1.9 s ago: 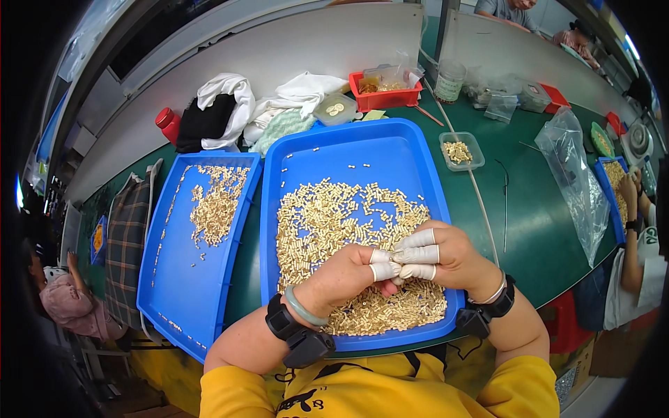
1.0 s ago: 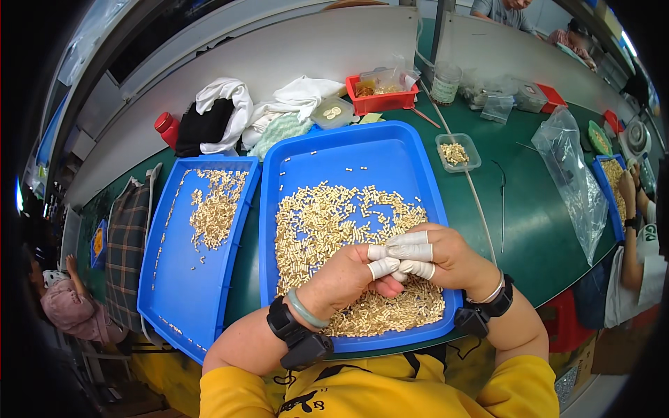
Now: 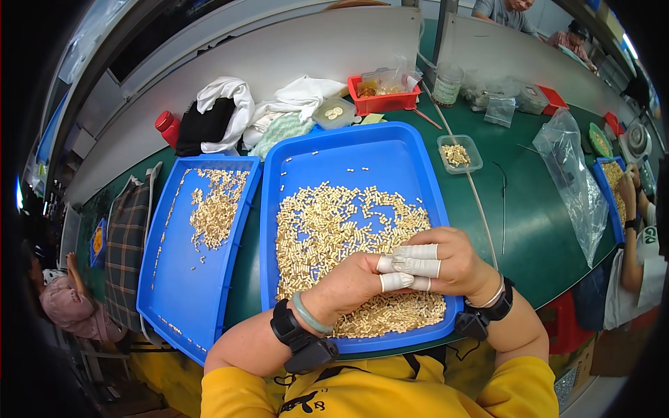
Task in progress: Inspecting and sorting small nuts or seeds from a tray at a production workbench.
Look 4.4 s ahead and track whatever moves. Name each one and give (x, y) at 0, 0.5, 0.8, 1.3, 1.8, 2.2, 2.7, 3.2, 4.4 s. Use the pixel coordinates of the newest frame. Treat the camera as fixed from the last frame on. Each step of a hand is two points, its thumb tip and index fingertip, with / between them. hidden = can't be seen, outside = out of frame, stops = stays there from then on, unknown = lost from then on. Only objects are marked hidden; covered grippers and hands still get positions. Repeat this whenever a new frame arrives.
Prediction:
bunch of small gold pieces: (398, 264) (396, 267) (394, 268) (394, 267) (395, 270) (401, 278) (407, 269) (399, 271) (399, 264)
left hand: (406, 277)/(416, 272) (405, 283)/(416, 282) (402, 284)/(416, 284) (402, 282)/(415, 285) (404, 287)/(414, 287) (407, 286)/(417, 273) (405, 280)/(415, 266) (405, 281)/(415, 268) (403, 273)/(415, 258)
right hand: (408, 279)/(400, 264) (408, 282)/(397, 270) (408, 282)/(397, 271) (408, 282)/(400, 271) (407, 286)/(397, 273) (404, 281)/(396, 251) (405, 277)/(398, 247) (407, 276)/(396, 251) (412, 257)/(398, 247)

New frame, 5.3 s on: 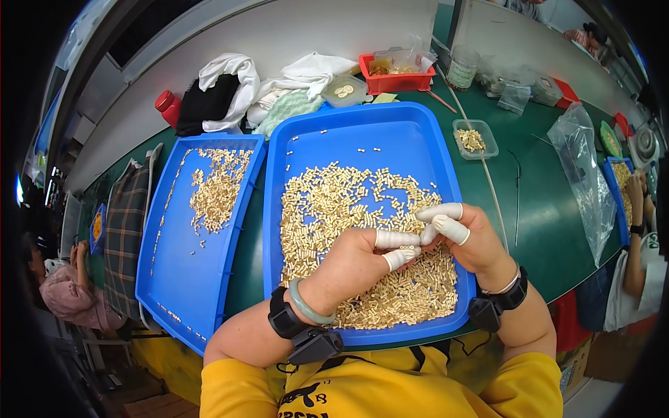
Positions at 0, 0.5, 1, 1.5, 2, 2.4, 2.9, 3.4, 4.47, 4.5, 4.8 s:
bunch of small gold pieces: hidden hidden hidden hidden (356, 245) (402, 231) (411, 247) (409, 246) (413, 256) stops
left hand: (411, 255)/(419, 243) (404, 246)/(413, 237) (227, 217)/(226, 201) (346, 294)/(361, 262) (348, 254)/(356, 245) (398, 236)/(407, 231) (408, 251)/(419, 252) (406, 254)/(416, 254) (412, 266)/(424, 267) (413, 266)/(425, 268) (415, 270)/(425, 262)
right hand: (438, 221)/(421, 217) (434, 217)/(417, 210) (437, 215)/(421, 210) (436, 221)/(418, 215) (428, 227)/(413, 219) (414, 255)/(407, 227) (418, 254)/(414, 234) (418, 255)/(413, 240) (415, 272)/(407, 253) (415, 272)/(408, 253) (413, 270)/(405, 239)

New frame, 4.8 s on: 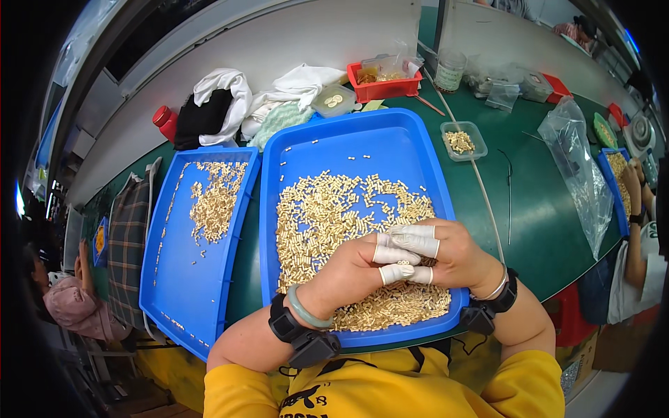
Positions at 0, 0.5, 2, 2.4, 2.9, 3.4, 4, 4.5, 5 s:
bunch of small gold pieces: (405, 262) (408, 259) (409, 263) (409, 263) (409, 258) (418, 241) (399, 250) (403, 251) (403, 255)
left hand: (407, 273)/(416, 264) (407, 269)/(415, 257) (413, 273)/(424, 262) (411, 273)/(421, 260) (413, 268)/(420, 258) (403, 250)/(415, 230) (403, 256)/(409, 242) (404, 258)/(412, 244) (406, 261)/(413, 247)
right hand: (405, 272)/(393, 242) (411, 266)/(400, 237) (412, 266)/(402, 241) (416, 260)/(403, 240) (416, 261)/(404, 242) (415, 258)/(409, 234) (424, 232)/(411, 226) unknown

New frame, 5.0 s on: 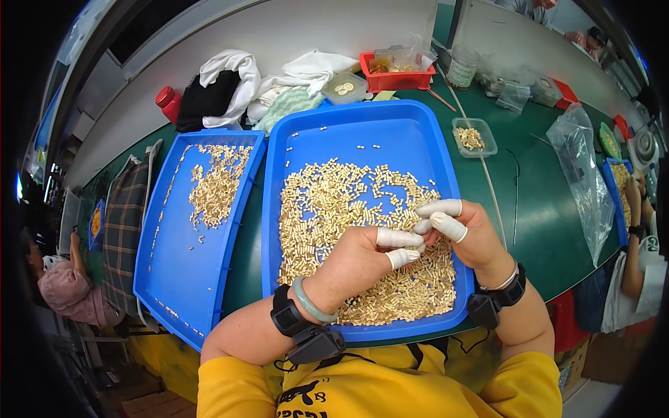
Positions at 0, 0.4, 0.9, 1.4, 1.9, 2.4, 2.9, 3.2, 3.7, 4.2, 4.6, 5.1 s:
left hand: (414, 255)/(421, 240) (412, 254)/(423, 240) (408, 250)/(420, 236) (408, 248)/(418, 236) (410, 255)/(420, 244) (413, 253)/(423, 242) (390, 253)/(400, 240) (263, 224)/(267, 214) (316, 284)/(328, 237) (363, 308)/(371, 282) (357, 280)/(367, 267) (396, 235)/(403, 226)

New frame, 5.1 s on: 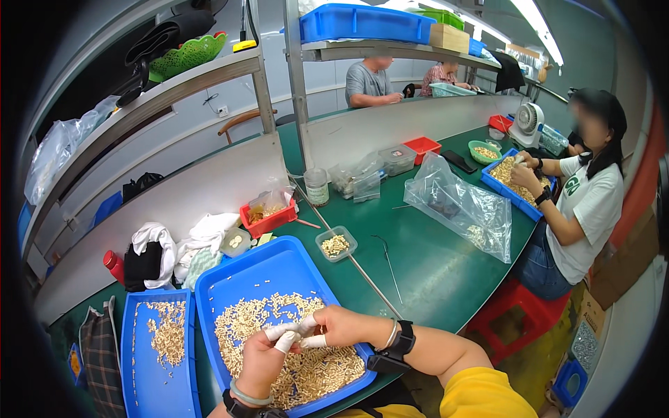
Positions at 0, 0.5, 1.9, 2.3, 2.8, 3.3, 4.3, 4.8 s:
left hand: (293, 337)/(296, 330) (297, 336)/(298, 325) (297, 341)/(304, 337) (295, 340)/(302, 336) (295, 339)/(301, 332) (301, 343)/(306, 334) (301, 340)/(309, 341) (302, 346)/(310, 345)

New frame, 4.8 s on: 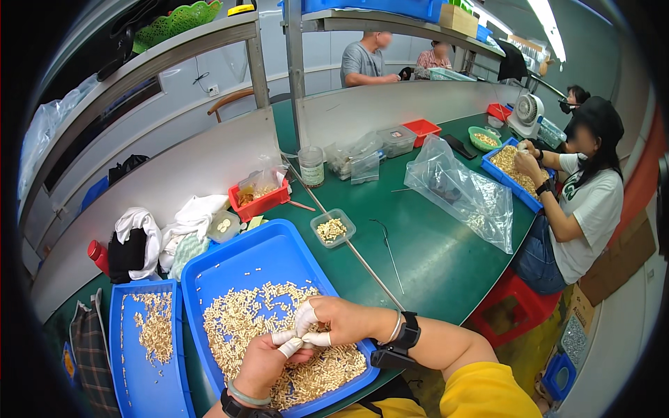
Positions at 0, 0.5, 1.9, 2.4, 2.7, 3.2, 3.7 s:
right hand: (310, 339)/(307, 335) (307, 340)/(300, 336) (308, 344)/(293, 333) (303, 347)/(286, 341) stops

